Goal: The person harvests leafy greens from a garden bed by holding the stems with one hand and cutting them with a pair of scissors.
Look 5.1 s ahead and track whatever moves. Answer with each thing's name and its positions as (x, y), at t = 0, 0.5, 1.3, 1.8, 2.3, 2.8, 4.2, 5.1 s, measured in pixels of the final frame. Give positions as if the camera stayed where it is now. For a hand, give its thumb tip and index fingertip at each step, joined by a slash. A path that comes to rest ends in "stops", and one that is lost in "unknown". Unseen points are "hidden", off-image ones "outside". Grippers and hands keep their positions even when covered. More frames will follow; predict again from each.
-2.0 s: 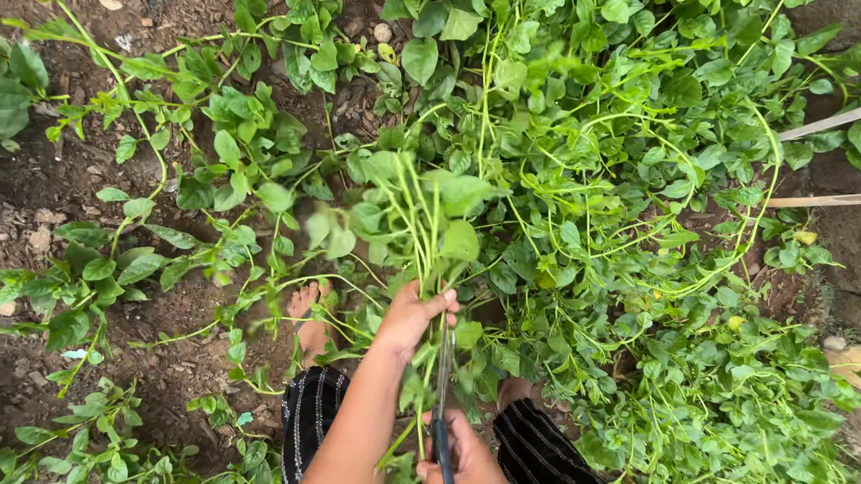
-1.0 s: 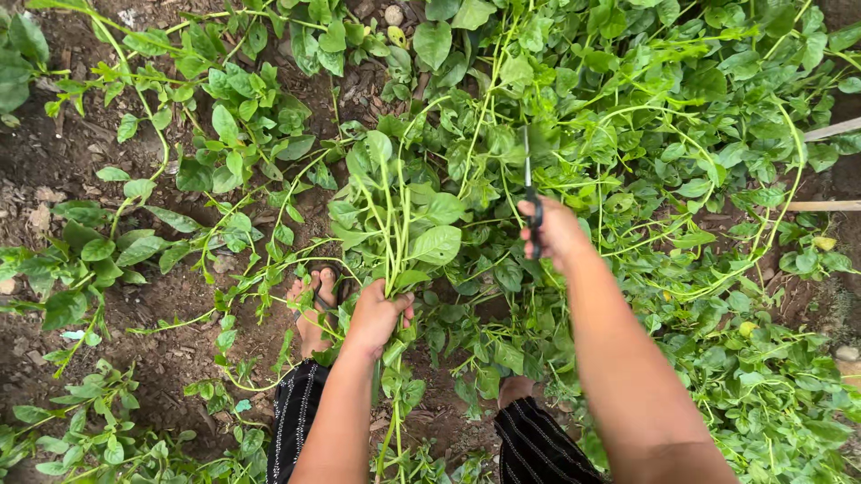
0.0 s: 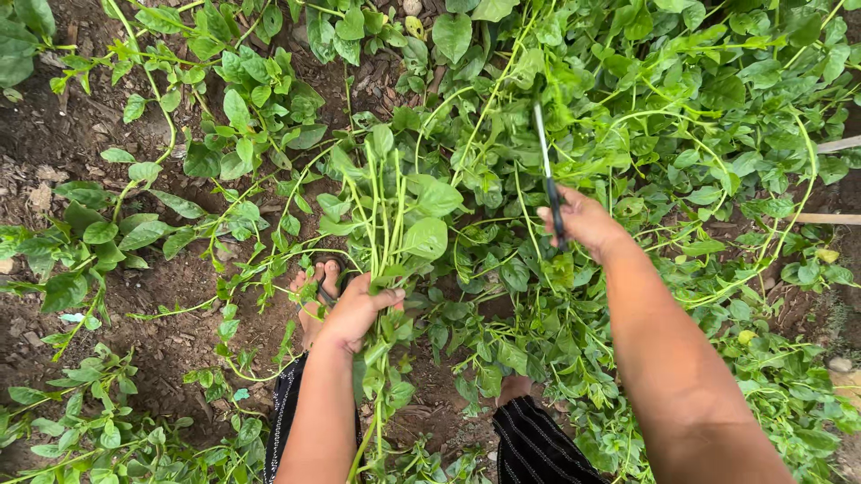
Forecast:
black-handled scissors: (550, 186) (518, 139) (457, 188) (539, 256) (574, 69) (530, 19) (515, 145) (570, 66)
bunch of leafy green stems: (386, 247) (271, 237) (234, 238) (479, 158) (394, 96) (354, 109) (389, 157) (422, 114)
left hand: (401, 295)/(403, 285) (312, 309)/(322, 278) (246, 295)/(254, 266) (502, 183)/(503, 174) (402, 104)/(397, 116) (360, 120)/(366, 120) (426, 172)/(420, 158) (443, 122)/(442, 120)
right hand: (538, 212)/(546, 191) (488, 153)/(502, 142) (428, 227)/(448, 196) (504, 304)/(510, 262) (571, 84)/(563, 107) (525, 8)/(527, 29) (495, 194)/(502, 167) (561, 58)/(558, 76)

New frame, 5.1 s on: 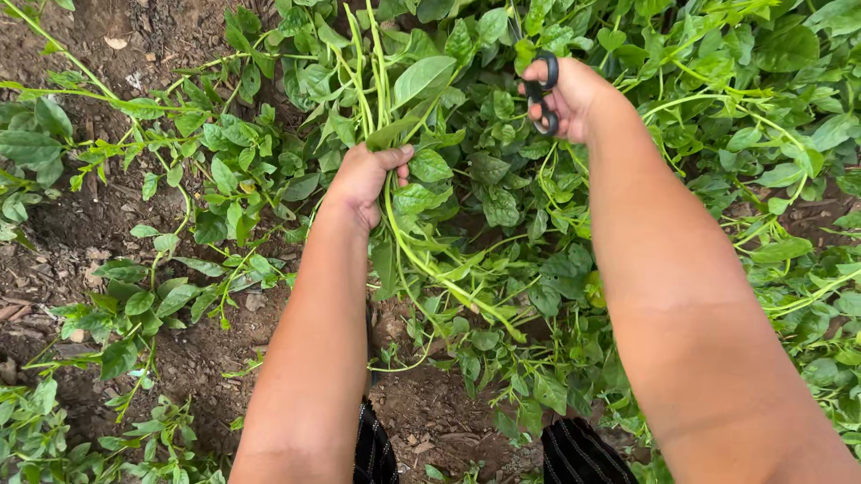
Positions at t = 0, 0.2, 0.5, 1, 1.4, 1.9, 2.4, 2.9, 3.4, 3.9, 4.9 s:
black-handled scissors: (533, 81) (536, 90) (524, 87) (520, 128) (484, 118) (513, 143) (444, 222) (505, 325) (537, 236) (543, 208) (535, 249)
bunch of leafy green stems: (390, 148) (385, 151) (379, 154) (345, 193) (351, 293) (205, 307) (296, 276) (469, 242) (424, 237) (421, 237) (344, 328)
left hand: (410, 152)/(410, 150) (404, 156)/(403, 154) (400, 164)/(402, 157) (369, 208)/(366, 217) (386, 319)/(385, 314) (264, 345)/(260, 343) (341, 309)/(340, 299) (501, 270)/(501, 264) (446, 260)/(443, 258) (447, 261)/(446, 261) (368, 360)/(364, 346)
right hand: (521, 74)/(525, 91) (526, 87)/(531, 102) (506, 91)/(521, 102) (503, 156)/(509, 146) (469, 153)/(482, 131) (488, 185)/(497, 151) (440, 265)/(458, 233) (481, 360)/(493, 327) (527, 243)/(532, 245) (530, 206)/(541, 217) (524, 269)/(527, 258)

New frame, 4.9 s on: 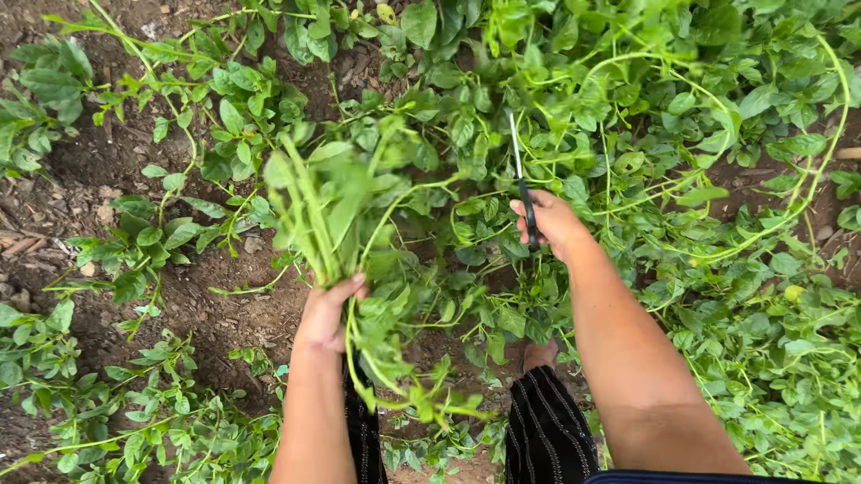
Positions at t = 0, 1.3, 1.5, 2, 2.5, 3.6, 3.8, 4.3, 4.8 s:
black-handled scissors: (523, 188) (359, 44) (368, 36) (406, 20) (609, 47) (433, 150) (452, 143) (467, 124) (478, 131)
bunch of leafy green stems: (343, 249) (309, 279) (298, 269) (305, 269) (319, 261) (392, 178) (386, 187) (386, 191) (388, 194)
left hand: (364, 279)/(361, 267) (337, 287)/(333, 282) (328, 274)/(326, 270) (329, 272)/(325, 266) (340, 263)/(334, 259) (429, 187)/(429, 175) (425, 195)/(422, 184) (426, 200)/(423, 192) (427, 204)/(424, 195)
right hand: (512, 205)/(516, 198) (374, 85)/(376, 51) (369, 78)/(382, 47) (404, 66)/(407, 29) (578, 74)/(596, 59) (429, 189)/(433, 163) (446, 162)/(454, 157) (460, 130)/(479, 134) (473, 151)/(483, 147)

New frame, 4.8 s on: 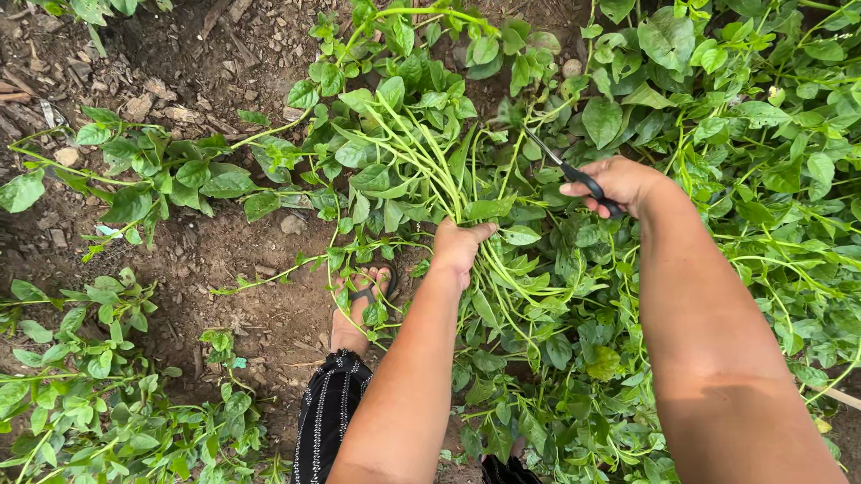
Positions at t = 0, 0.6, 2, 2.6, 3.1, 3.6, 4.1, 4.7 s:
black-handled scissors: (570, 172) (550, 54) (527, 184) (493, 234) (530, 200) (537, 203) (524, 201) (587, 235)
bunch of leafy green stems: (451, 199) (422, 262) (406, 246) (419, 226) (460, 192) (462, 190) (475, 195) (480, 202)
left hand: (494, 226)/(488, 213) (460, 274)/(443, 260) (436, 274)/(427, 255) (447, 267)/(439, 252) (472, 253)/(472, 244) (470, 244)/(467, 235) (491, 246)/(492, 241) (477, 248)/(469, 232)
right hand: (560, 190)/(565, 188) (549, 100)/(563, 59) (518, 211)/(533, 181) (485, 239)/(508, 221) (503, 212)/(531, 208) (512, 214)/(540, 205) (493, 228)/(524, 207) (590, 240)/(583, 238)

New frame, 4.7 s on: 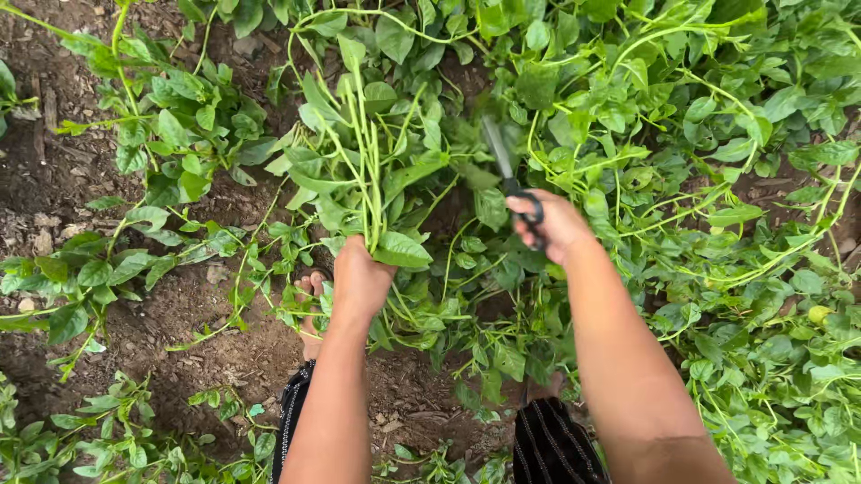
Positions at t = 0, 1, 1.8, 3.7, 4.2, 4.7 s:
black-handled scissors: (514, 191) (568, 202) (511, 214) outside (424, 297) (400, 155)
bunch of leafy green stems: (374, 208) (337, 210) (349, 237) hidden hidden (223, 234)
left hand: (391, 255)/(377, 242) (373, 255)/(366, 238) (364, 287)/(356, 261) unknown
right hand: (515, 196)/(515, 195) (572, 212)/(576, 218) (513, 233)/(513, 222) outside (404, 316)/(417, 312) (387, 196)/(400, 175)

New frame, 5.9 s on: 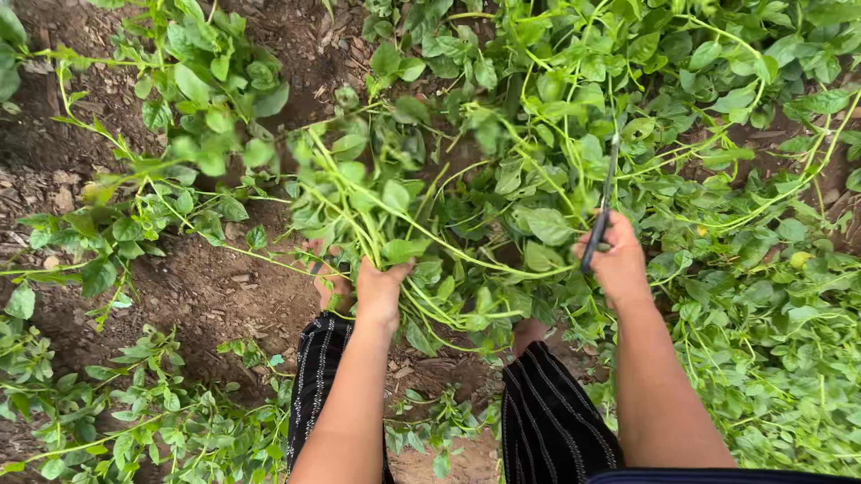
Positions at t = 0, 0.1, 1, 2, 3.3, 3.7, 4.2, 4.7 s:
black-handled scissors: (603, 215) (615, 204) (474, 202) (507, 253) (440, 231) (494, 289) (644, 267) (534, 315)
bunch of leafy green stems: (377, 235) (388, 229) (426, 228) (372, 243) (228, 255) (234, 255) (354, 221) (483, 241)
left hand: (410, 260)/(400, 244) (419, 260)/(409, 245) (449, 257)/(442, 238) (405, 271)/(394, 255) (270, 266)/(244, 264) (271, 262)/(243, 256) (396, 253)/(381, 237) (511, 264)/(502, 270)
right hand: (573, 248)/(594, 214) (605, 241)/(623, 209) (456, 241)/(464, 213) (503, 255)/(509, 270) (444, 260)/(450, 235) (502, 317)/(485, 290) (630, 310)/(619, 278) (520, 341)/(520, 282)

